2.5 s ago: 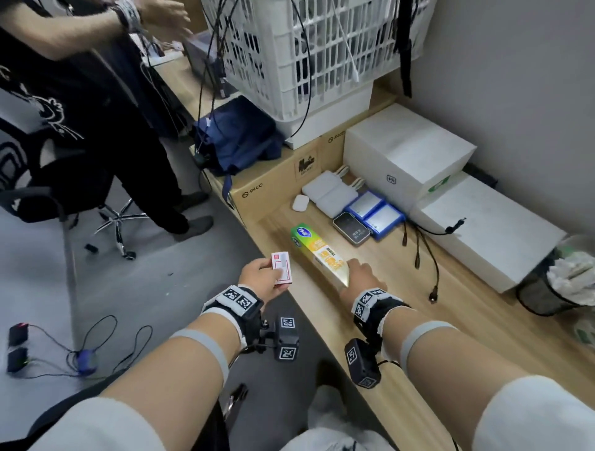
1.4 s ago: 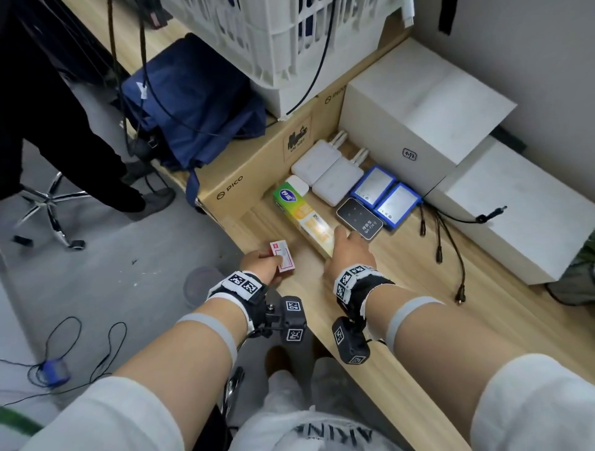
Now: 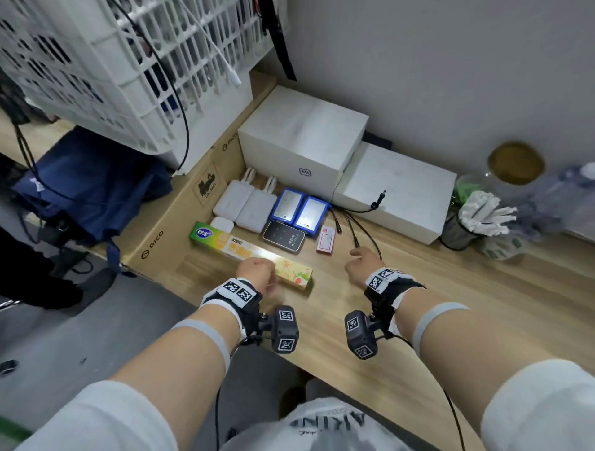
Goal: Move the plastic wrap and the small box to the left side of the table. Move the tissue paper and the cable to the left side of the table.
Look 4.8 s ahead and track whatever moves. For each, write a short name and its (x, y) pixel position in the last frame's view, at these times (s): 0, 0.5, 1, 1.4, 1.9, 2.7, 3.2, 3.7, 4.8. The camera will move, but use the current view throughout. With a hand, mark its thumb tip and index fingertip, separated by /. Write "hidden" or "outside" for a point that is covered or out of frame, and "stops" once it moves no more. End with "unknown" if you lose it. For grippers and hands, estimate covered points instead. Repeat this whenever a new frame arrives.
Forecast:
left hand: (271, 271)/(277, 271) (430, 304)/(435, 305) outside outside outside outside outside outside outside
right hand: (350, 265)/(350, 253) (507, 358)/(498, 353) outside unknown

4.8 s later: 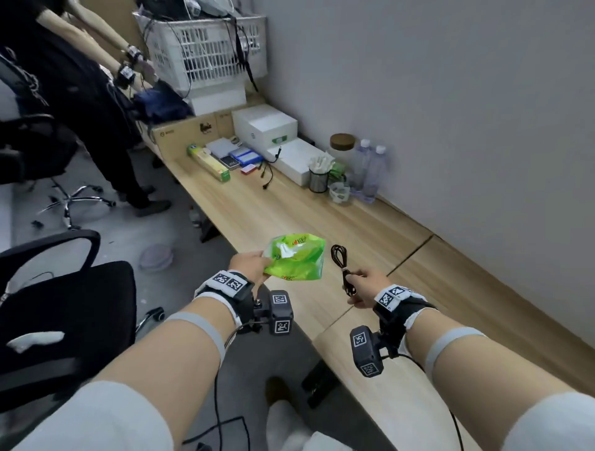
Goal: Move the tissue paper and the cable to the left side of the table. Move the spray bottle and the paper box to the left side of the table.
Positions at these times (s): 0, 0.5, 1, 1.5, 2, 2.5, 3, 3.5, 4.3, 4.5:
green tissue pack: (296, 257) (229, 199) (268, 187) (286, 184) stops
coiled black cable: (343, 270) (273, 215) (300, 204) (301, 201) (300, 191) stops
left hand: (270, 263)/(272, 257) (210, 200)/(209, 201) (252, 182)/(253, 178) (272, 176)/(274, 175) (266, 179)/(270, 180) (286, 178)/(289, 177) (398, 271)/(399, 272) outside unknown
right hand: (350, 278)/(347, 281) (277, 220)/(274, 223) (300, 207)/(298, 210) (300, 202)/(299, 203) (289, 196)/(298, 197) (310, 207)/(306, 202) (417, 343)/(416, 330) outside unknown

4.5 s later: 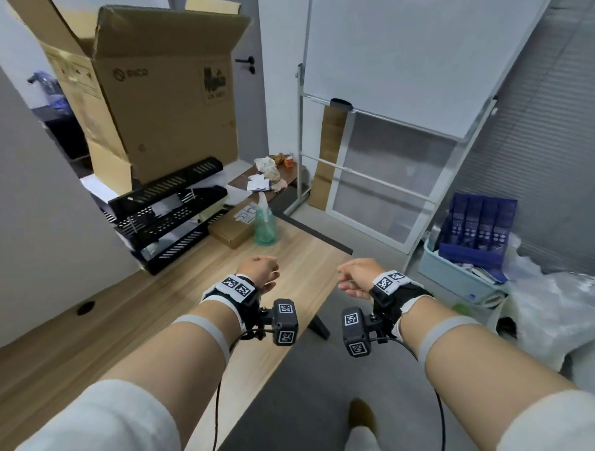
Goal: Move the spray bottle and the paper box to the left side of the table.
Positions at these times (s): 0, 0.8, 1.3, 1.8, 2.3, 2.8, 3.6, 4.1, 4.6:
green spray bottle: (265, 223) (265, 223) (263, 228) (237, 237) (229, 246) (177, 316) hidden hidden hidden
flat brown cardboard box with white label: (238, 222) (238, 222) (238, 222) (242, 218) (234, 230) (187, 282) outside hidden hidden
left hand: (275, 260)/(276, 260) (277, 227)/(254, 225) (282, 228)/(262, 230) (252, 232)/(233, 235) (243, 236)/(228, 243) (197, 299)/(179, 311) unknown
right hand: (343, 271)/(338, 271) (299, 218)/(291, 217) (272, 214)/(268, 220) (266, 211)/(267, 209) (250, 213)/(258, 222) (206, 255)/(213, 259) outside unknown

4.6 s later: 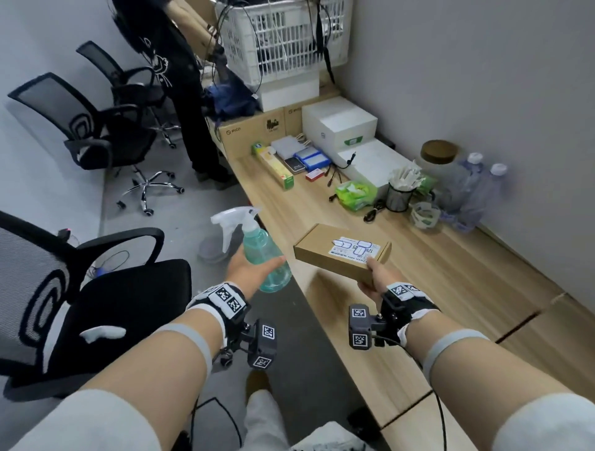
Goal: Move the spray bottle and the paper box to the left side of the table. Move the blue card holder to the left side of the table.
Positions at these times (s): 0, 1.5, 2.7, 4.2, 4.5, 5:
green spray bottle: (261, 252) (336, 183) (388, 201) hidden hidden hidden
flat brown cardboard box with white label: (342, 252) (308, 194) (308, 194) hidden hidden hidden
left hand: (285, 258)/(269, 248) (329, 185)/(337, 180) (338, 204)/(347, 202) outside unknown
right hand: (364, 259)/(367, 266) (316, 195)/(341, 189) (379, 228)/(395, 228) unknown

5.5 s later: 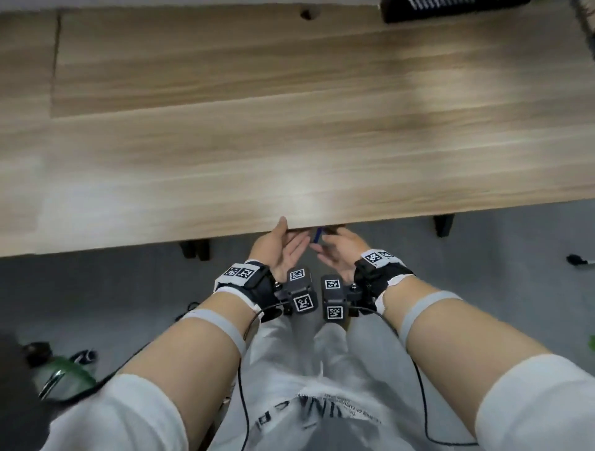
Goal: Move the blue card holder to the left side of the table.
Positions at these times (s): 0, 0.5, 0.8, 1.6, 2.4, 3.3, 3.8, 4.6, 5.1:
blue card holder with lanyard: (318, 236) (322, 243) (328, 265) (358, 245) (511, 251) (516, 252) (495, 199) (222, 191) (72, 251)
left hand: (286, 220)/(301, 230) (295, 221)/(299, 227) (296, 221)/(300, 226) (490, 271)/(485, 285) outside outside outside (331, 330)/(339, 304) outside
right hand: (322, 239)/(326, 231) (325, 232)/(318, 238) (329, 258)/(320, 263) outside outside outside outside (345, 287)/(375, 325) (39, 313)/(53, 330)

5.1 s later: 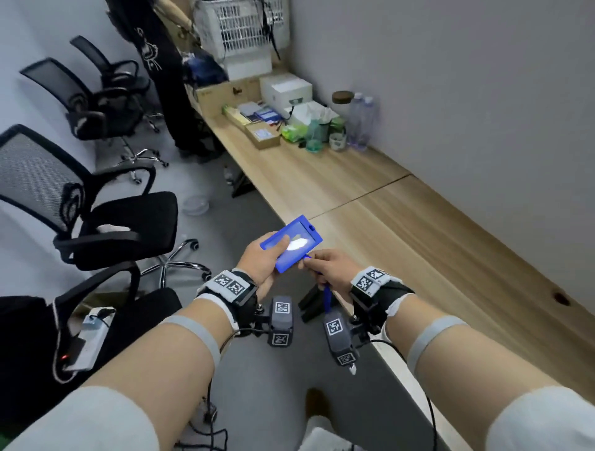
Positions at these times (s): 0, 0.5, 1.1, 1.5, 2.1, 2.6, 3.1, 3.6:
blue card holder with lanyard: (292, 244) (268, 190) (225, 116) (209, 113) (222, 93) (237, 88) (263, 108) (279, 133)
left hand: (291, 237)/(293, 238) (262, 190)/(269, 188) (223, 112)/(225, 113) (208, 113)/(209, 108) (219, 88)/(223, 88) (236, 84)/(239, 84) (263, 105)/(267, 104) (269, 130)/(278, 129)
right hand: (303, 261)/(301, 270) (266, 165)/(273, 176) (238, 128)/(236, 132) (213, 109)/(213, 117) (231, 95)/(224, 90) (243, 93)/(242, 93) (263, 114)/(259, 117) (281, 135)/(280, 138)

